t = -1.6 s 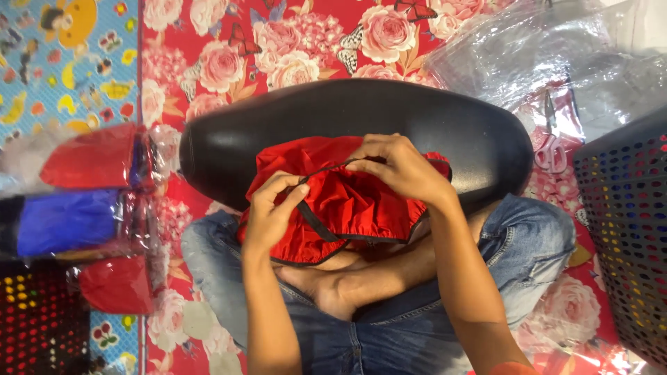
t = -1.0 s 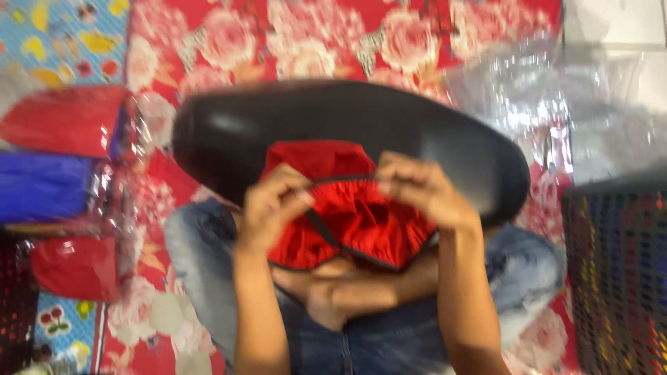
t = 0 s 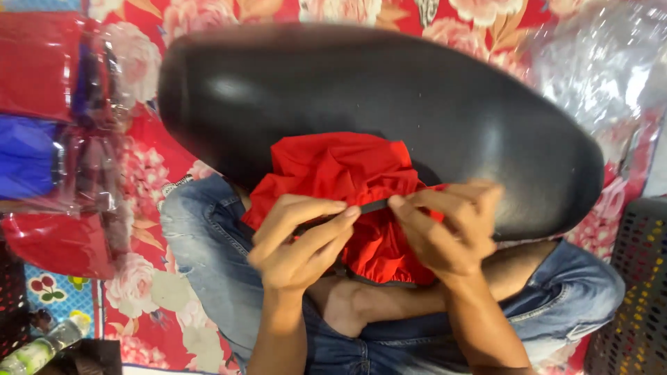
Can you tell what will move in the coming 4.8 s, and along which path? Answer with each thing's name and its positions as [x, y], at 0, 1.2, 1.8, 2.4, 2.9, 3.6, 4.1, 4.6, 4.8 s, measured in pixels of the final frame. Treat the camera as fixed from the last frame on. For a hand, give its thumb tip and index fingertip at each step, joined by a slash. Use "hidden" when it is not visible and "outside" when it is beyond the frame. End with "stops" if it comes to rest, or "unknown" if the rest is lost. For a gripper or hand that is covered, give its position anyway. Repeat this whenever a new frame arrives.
red fabric seat cover with black trim: [349, 198] [390, 185] [396, 204] [427, 312] [449, 318] [402, 269] [378, 226] [366, 201] [364, 213]
left hand: [351, 201]/[357, 212] [287, 145]/[293, 156] [263, 173]/[270, 180] [350, 261]/[348, 259] [367, 287]/[358, 293] [365, 225]/[378, 237] [270, 185]/[276, 206] [301, 170]/[301, 183] [353, 194]/[352, 188]
right hand: [399, 196]/[396, 210] [431, 106]/[434, 130] [520, 144]/[503, 155] [517, 293]/[515, 280] [527, 297]/[518, 302] [419, 236]/[417, 242] [488, 181]/[481, 182] [492, 140]/[489, 148] [427, 159]/[432, 152]

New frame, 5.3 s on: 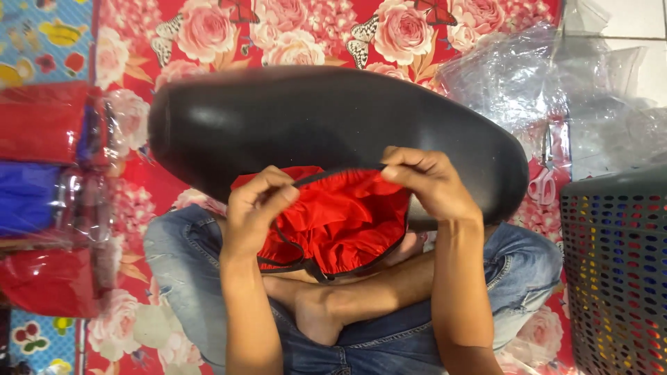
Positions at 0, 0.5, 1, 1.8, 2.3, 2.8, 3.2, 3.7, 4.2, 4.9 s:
red fabric seat cover with black trim: [331, 221] [351, 226] [338, 214] [328, 235] [336, 233] [335, 218] [329, 214] [344, 214] [329, 230] [344, 229]
left hand: [297, 190]/[295, 192] [337, 211]/[325, 190] [277, 192]/[282, 205] [281, 199]/[289, 203] [281, 196]/[289, 186] [331, 200]/[328, 196] [282, 193]/[285, 203] [277, 199]/[279, 210] [290, 197]/[299, 203] [322, 201]/[318, 169]
right hand: [383, 171]/[386, 178] [367, 184]/[371, 194] [397, 163]/[396, 171] [366, 189]/[365, 193] [369, 182]/[371, 178] [350, 186]/[353, 194] [386, 158]/[385, 167] [435, 142]/[431, 152] [371, 181]/[377, 201] [366, 169]/[366, 179]

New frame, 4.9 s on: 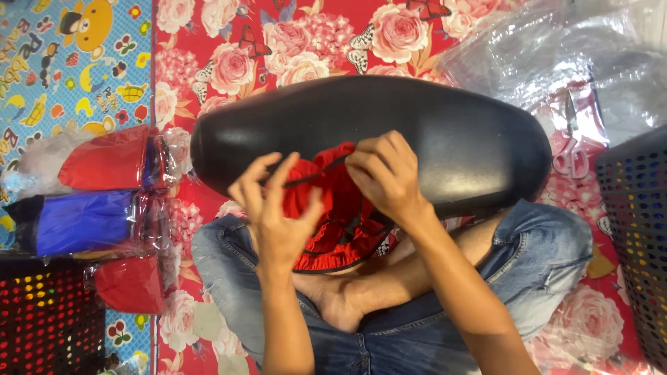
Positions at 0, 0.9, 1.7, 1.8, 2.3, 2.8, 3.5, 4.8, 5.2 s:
red fabric seat cover with black trim: [333, 208] [338, 200] [359, 213] [359, 207] [357, 218] [342, 210] [345, 194] [328, 189] [341, 196]
left hand: [313, 186]/[297, 156] [269, 191]/[270, 200] [301, 189]/[301, 189] [312, 201]/[309, 194] [314, 200]/[291, 175] [264, 190]/[262, 198] [260, 193]/[261, 200] [254, 175]/[253, 178] [326, 176]/[320, 170]
right hand: [348, 154]/[346, 161] [411, 128]/[412, 135] [370, 165]/[371, 175] [370, 171]/[365, 173] [341, 175]/[335, 173] [361, 166]/[361, 173] [400, 135]/[395, 139] [361, 169]/[355, 154] [344, 164]/[338, 168]

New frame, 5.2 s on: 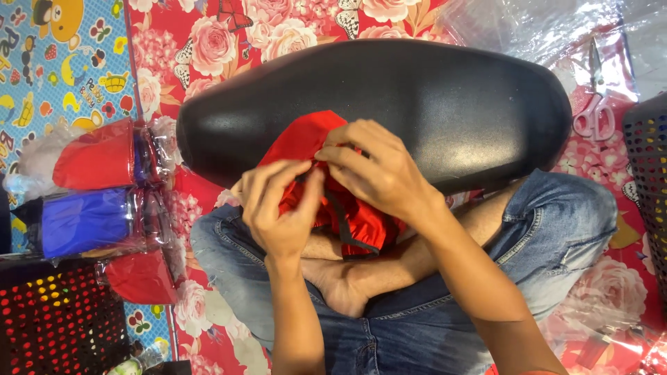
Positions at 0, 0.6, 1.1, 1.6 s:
red fabric seat cover with black trim: [328, 190] [330, 187] [344, 195] [348, 195]
left hand: [311, 167]/[303, 162] [249, 177]/[258, 186] [282, 173]/[282, 165] [286, 184]/[292, 187]
right hand: [328, 154]/[322, 159] [382, 108]/[381, 122] [358, 148]/[355, 139] [369, 138]/[376, 155]

